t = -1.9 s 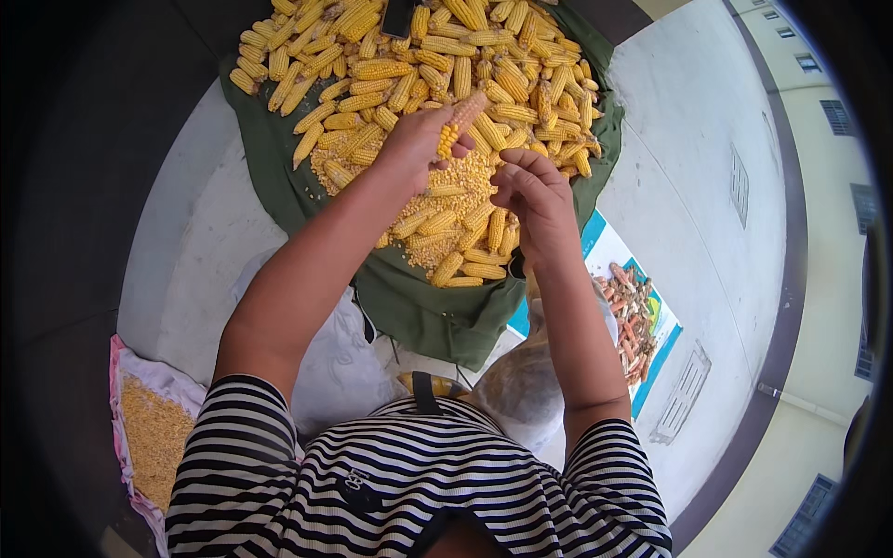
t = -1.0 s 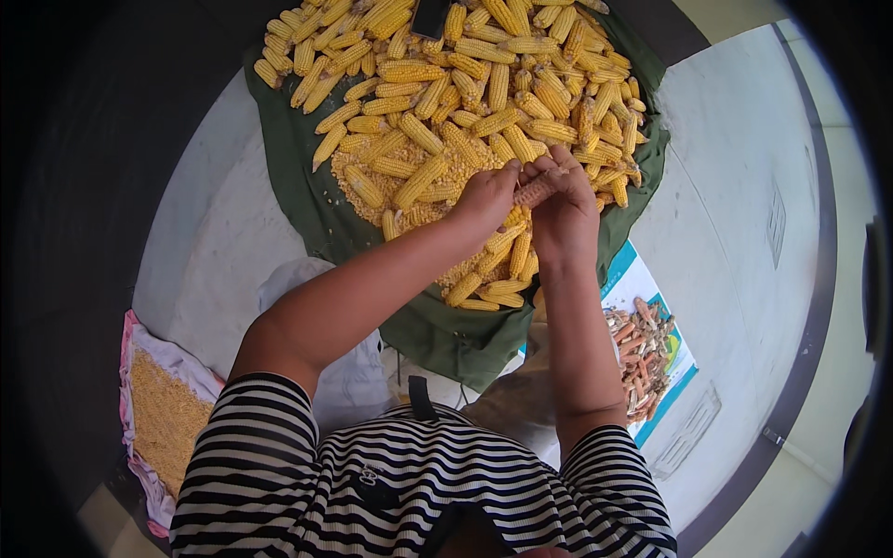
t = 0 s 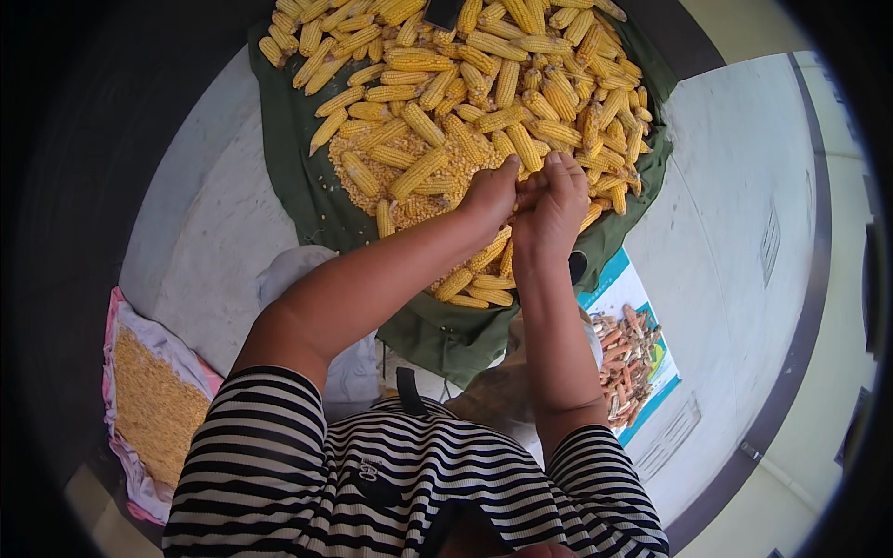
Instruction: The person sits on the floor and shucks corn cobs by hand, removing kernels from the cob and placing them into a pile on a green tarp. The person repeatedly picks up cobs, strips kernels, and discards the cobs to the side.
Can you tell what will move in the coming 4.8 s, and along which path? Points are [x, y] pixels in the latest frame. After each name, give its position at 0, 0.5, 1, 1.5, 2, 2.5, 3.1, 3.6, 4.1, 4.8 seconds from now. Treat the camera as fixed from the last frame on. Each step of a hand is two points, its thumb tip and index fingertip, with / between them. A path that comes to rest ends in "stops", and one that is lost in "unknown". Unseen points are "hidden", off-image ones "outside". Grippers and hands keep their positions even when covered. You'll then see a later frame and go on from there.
mostly shelled reddish corn cob: [525, 198] [512, 176] [531, 144] [532, 145] [537, 146] [530, 144] stops
left hand: [515, 159]/[525, 187] [494, 142]/[504, 156] [460, 70]/[478, 79] [532, 131]/[525, 144] [529, 135]/[531, 155] [518, 129]/[520, 153] [518, 124]/[518, 145] [507, 133]/[511, 143] [515, 130]/[519, 145] [517, 128]/[522, 145]
right hand: [557, 155]/[554, 158] [532, 148]/[532, 144] [549, 156]/[531, 149] [540, 153]/[525, 157] [545, 154]/[530, 168] [537, 158]/[521, 166] [529, 161]/[518, 170] [525, 160]/[525, 163] [532, 158]/[516, 162] [526, 162]/[513, 166]

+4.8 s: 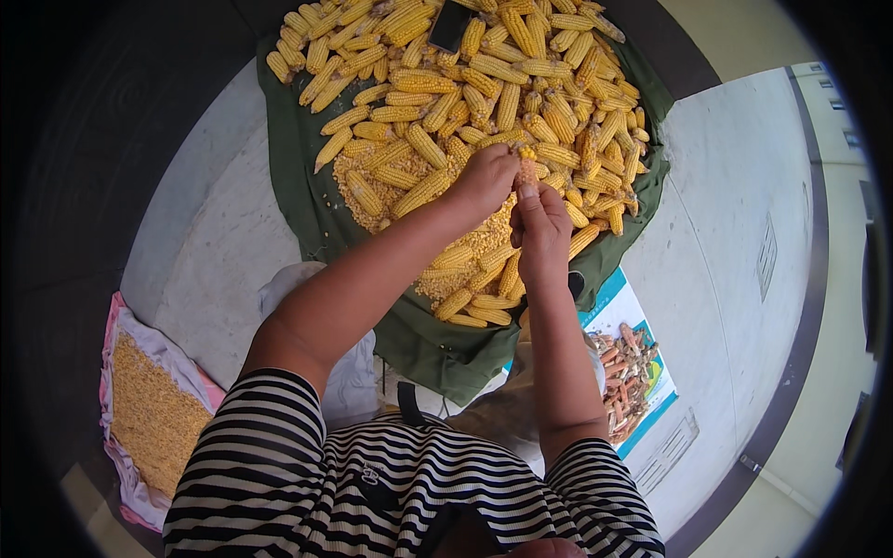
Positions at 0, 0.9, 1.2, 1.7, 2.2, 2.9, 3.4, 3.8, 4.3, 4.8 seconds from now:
mostly shelled reddish corn cob: [527, 174] [532, 175] [532, 178] [533, 181] [536, 184] [535, 190] [532, 181] [538, 181] stops
left hand: [519, 155]/[523, 172] [520, 140]/[528, 164] [527, 142]/[520, 170] [525, 140]/[524, 169] [531, 140]/[531, 167] [534, 140]/[533, 168] [520, 146]/[533, 162] [529, 155]/[539, 163] [539, 149]/[534, 178] [530, 149]/[539, 166]
right hand: [527, 188]/[514, 192] [541, 189]/[524, 189] [532, 192]/[522, 200] [526, 192]/[521, 193] [520, 197]/[528, 192] [517, 196]/[540, 188] [529, 193]/[531, 186] [547, 191]/[534, 190] [537, 193]/[537, 188] [529, 198]/[536, 188]

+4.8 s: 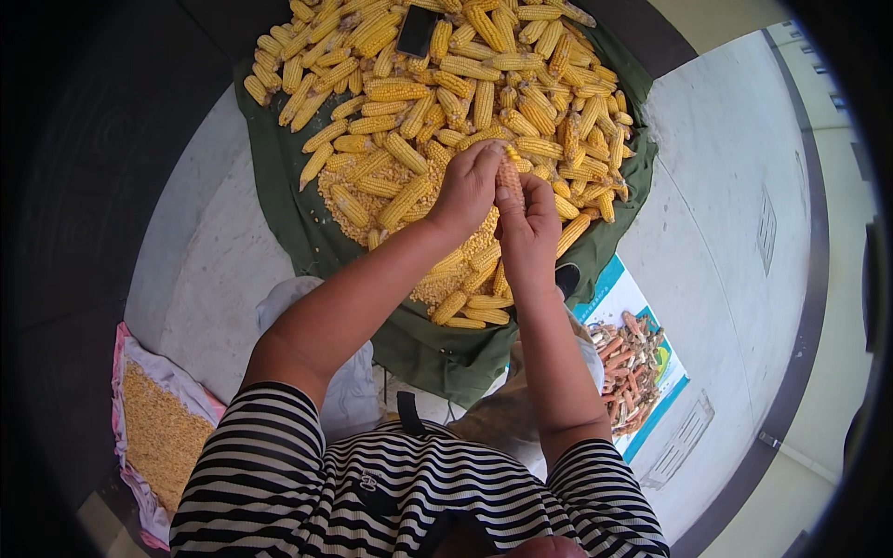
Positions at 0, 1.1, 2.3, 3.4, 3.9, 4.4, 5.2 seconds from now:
mostly shelled reddish corn cob: [509, 180] [509, 187] [500, 184] [508, 175] [513, 177] [503, 177] [558, 210]
left hand: [496, 143]/[509, 159] [503, 145]/[513, 155] [487, 137]/[512, 153] [474, 145]/[487, 150] [497, 155]/[499, 158] [486, 164]/[491, 160] [408, 88]/[418, 108]
right hand: [501, 192]/[509, 181] [495, 195]/[514, 175] [490, 197]/[514, 166] [503, 195]/[523, 169] [514, 199]/[530, 169] [504, 199]/[518, 173] [574, 210]/[555, 199]

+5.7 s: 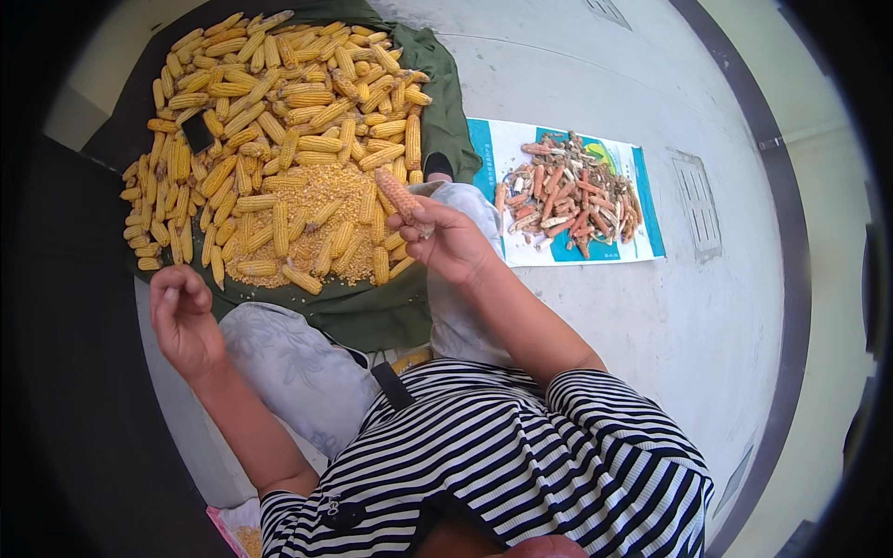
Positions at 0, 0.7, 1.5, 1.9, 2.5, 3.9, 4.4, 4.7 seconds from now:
mostly shelled reddish corn cob: [400, 199] [521, 209] hidden hidden hidden hidden hidden hidden
yellow corn cob with patchy pale kernels: hidden hidden hidden hidden [362, 104] [296, 144] [310, 123] [324, 125]
right hand: [418, 206]/[399, 197] [503, 210]/[499, 211] [519, 204]/[515, 201] [531, 169]/[530, 159] [359, 109]/[369, 101] [310, 111]/[297, 115] [316, 94]/[311, 89] [330, 90]/[327, 94]

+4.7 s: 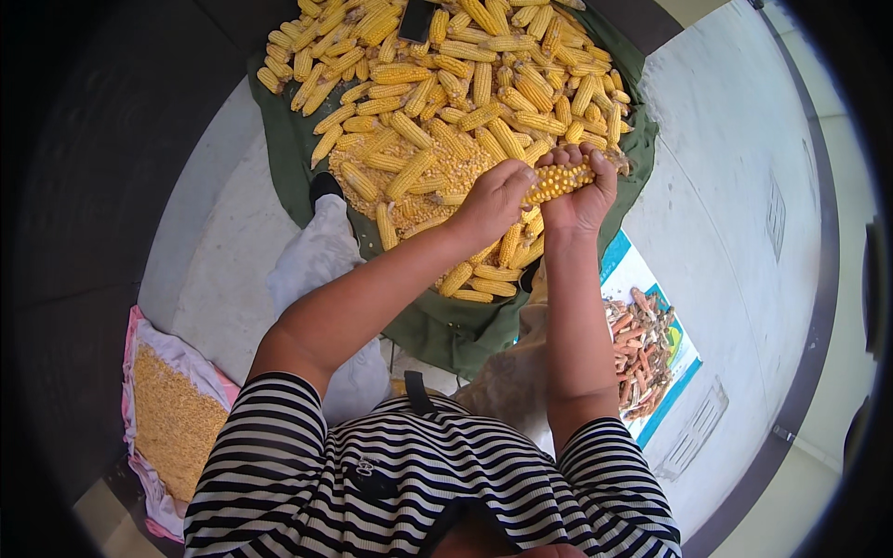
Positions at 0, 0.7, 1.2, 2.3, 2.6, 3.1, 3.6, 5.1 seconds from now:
yellow corn cob with patchy pale kernels: [564, 179] [535, 186] [531, 174] [537, 173] [538, 177] [529, 166] [533, 171] [552, 168]
left hand: [534, 170]/[538, 181] [509, 196]/[521, 207] [516, 183]/[517, 200] [522, 176]/[515, 192] [515, 180]/[514, 191] [523, 177]/[515, 178] [516, 164]/[516, 178] [526, 160]/[530, 177]
right hand: [598, 155]/[590, 153] [549, 143]/[543, 146] [545, 140]/[540, 145] [552, 138]/[544, 143] [558, 141]/[550, 146] [555, 133]/[547, 140] [558, 136]/[551, 141] [581, 139]/[574, 142]

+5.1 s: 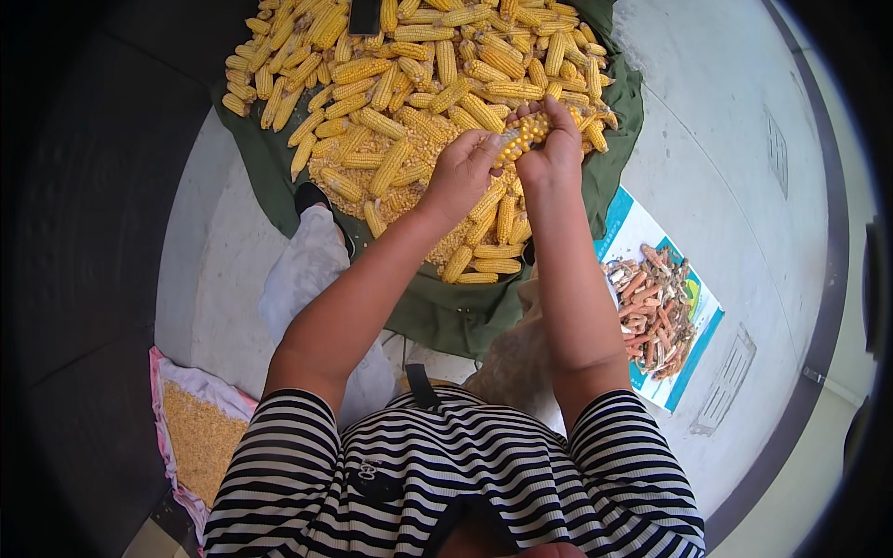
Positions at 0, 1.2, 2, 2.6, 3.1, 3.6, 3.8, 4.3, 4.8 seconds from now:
yellow corn cob with patchy pale kernels: [523, 135] [521, 130] [534, 116] [531, 121] [531, 122] [517, 123] [523, 123] [544, 120] [542, 129]
left hand: [492, 132]/[501, 148] [482, 125]/[497, 139] [453, 72]/[459, 82] [487, 122]/[493, 105] [504, 119]/[495, 115] [474, 97]/[484, 122] [472, 98]/[487, 114] [505, 114]/[507, 127] [504, 135]/[505, 140]
right hand: [550, 98]/[544, 103] [502, 112]/[517, 114] [565, 96]/[559, 96] [563, 98]/[550, 102] [557, 97]/[545, 98] [535, 101]/[527, 101] [551, 101]/[540, 100] [572, 99]/[558, 99] [573, 98]/[558, 103]

